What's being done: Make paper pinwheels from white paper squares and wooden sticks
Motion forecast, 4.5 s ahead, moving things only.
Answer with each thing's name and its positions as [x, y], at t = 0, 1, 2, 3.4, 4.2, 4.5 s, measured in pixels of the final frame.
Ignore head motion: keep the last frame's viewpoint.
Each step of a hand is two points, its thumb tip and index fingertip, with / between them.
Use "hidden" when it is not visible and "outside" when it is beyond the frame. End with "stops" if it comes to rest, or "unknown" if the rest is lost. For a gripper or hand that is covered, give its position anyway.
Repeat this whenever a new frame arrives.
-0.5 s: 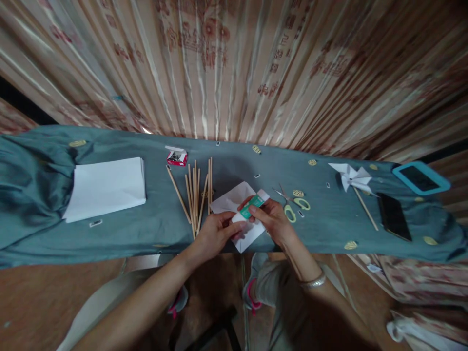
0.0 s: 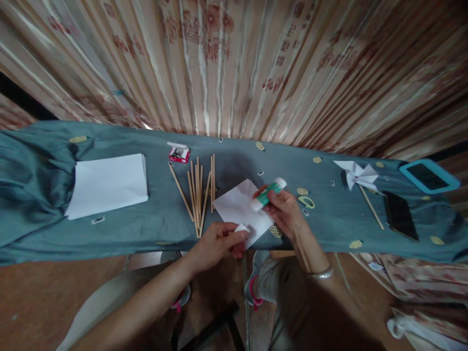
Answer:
green and white glue stick: [269, 194] [271, 195] [254, 204] [251, 201] [256, 203] [262, 199]
white glue stick cap: [242, 230] [240, 219] [245, 234] hidden hidden hidden
left hand: [254, 232]/[246, 249] [240, 225]/[245, 216] [244, 239]/[248, 231] [253, 244]/[254, 237] stops
right hand: [268, 193]/[262, 196] [272, 189]/[267, 193] [245, 211]/[245, 206] [244, 209]/[245, 204] [249, 212]/[249, 207] [252, 206]/[253, 200]

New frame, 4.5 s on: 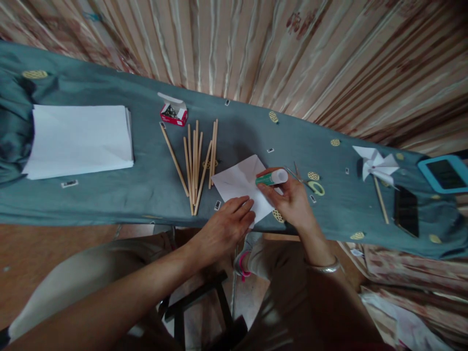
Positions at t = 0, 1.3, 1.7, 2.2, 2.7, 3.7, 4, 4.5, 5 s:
green and white glue stick: [271, 177] [264, 176] [266, 179] [264, 184] [290, 178] [247, 191] [225, 185] [142, 139] [148, 146]
white glue stick cap: hidden hidden hidden hidden [235, 200] [222, 200] [201, 195] [122, 152] [130, 155]
left hand: [252, 226]/[254, 219] [252, 226]/[254, 220] [252, 227]/[254, 220] [252, 226]/[255, 220] [242, 209]/[248, 198] [228, 208]/[236, 196] [209, 200]/[220, 187] [130, 154]/[134, 145] [135, 157]/[129, 143]
right hand: [259, 185]/[259, 179] [254, 182]/[256, 176] [254, 187]/[256, 182] [254, 191]/[255, 184] [296, 173]/[281, 172] [242, 194]/[236, 190] [219, 185]/[217, 184] [251, 180]/[249, 169] [250, 231]/[250, 206]

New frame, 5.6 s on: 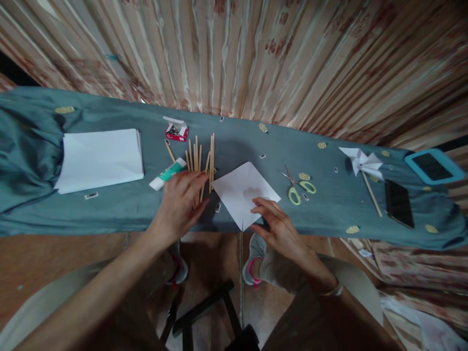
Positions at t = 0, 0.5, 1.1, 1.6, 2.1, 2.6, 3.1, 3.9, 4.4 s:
left hand: [205, 197]/[209, 177] [235, 222]/[246, 210] [235, 225]/[249, 205] [237, 225]/[251, 204] [239, 225]/[254, 199] [239, 225]/[255, 199] [242, 224]/[254, 201] [243, 222]/[253, 198] [244, 219]/[251, 200]
right hand: [253, 225]/[249, 214] [257, 209]/[256, 210] [255, 203]/[254, 199] [254, 203]/[251, 200] [255, 202]/[248, 200] [256, 203]/[248, 201] [260, 199]/[256, 197] [275, 193]/[270, 187] [275, 193]/[271, 187]

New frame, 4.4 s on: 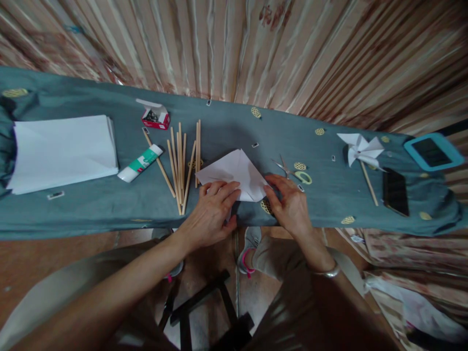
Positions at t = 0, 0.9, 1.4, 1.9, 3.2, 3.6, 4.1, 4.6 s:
white paper square with diagonal cuts: [235, 181] [232, 184] [229, 184] stops
left hand: [233, 215]/[241, 194] [223, 204]/[228, 185] [219, 206]/[227, 190] [227, 216]/[240, 203] [217, 205]/[227, 188] stops
right hand: [267, 186]/[263, 179] [260, 191]/[258, 181] [248, 193]/[246, 185] [262, 188]/[262, 178] [236, 205]/[230, 199] stops

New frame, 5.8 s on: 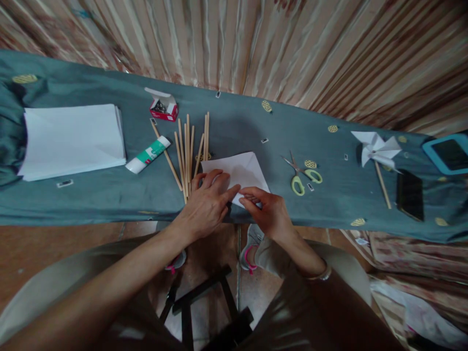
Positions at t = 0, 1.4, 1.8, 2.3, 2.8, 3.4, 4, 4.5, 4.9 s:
left hand: [224, 202]/[240, 188] [221, 185]/[232, 172] [230, 198]/[239, 190] [229, 196]/[239, 187] [229, 200]/[239, 191] [230, 201]/[239, 195] [231, 202]/[239, 195] [232, 200]/[243, 191] [237, 200]/[243, 193]
right hand: [241, 199]/[236, 193] [259, 175]/[262, 160] [274, 193]/[270, 176] [264, 211]/[253, 196] [260, 209]/[252, 208] [252, 195]/[247, 192] [250, 193]/[246, 190] stops

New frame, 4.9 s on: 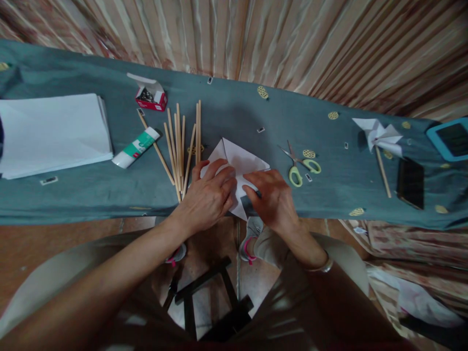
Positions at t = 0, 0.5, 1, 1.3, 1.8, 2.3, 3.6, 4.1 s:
white paper square with diagonal cuts: [237, 175] [236, 175] [234, 176] [234, 176] [235, 175] [237, 174] [232, 184] [233, 184]
left hand: [231, 193]/[238, 186] [230, 187]/[237, 184] [211, 172]/[223, 162] [209, 175]/[221, 167] [212, 194]/[228, 183] [213, 185]/[224, 168] [216, 164]/[208, 134] [220, 184]/[228, 174]
right hand: [245, 185]/[239, 181] [244, 190]/[233, 182] [244, 192]/[234, 182] [245, 191]/[232, 181] [256, 176]/[247, 165] [262, 169]/[260, 160] [263, 206]/[255, 183] [277, 197]/[266, 175]

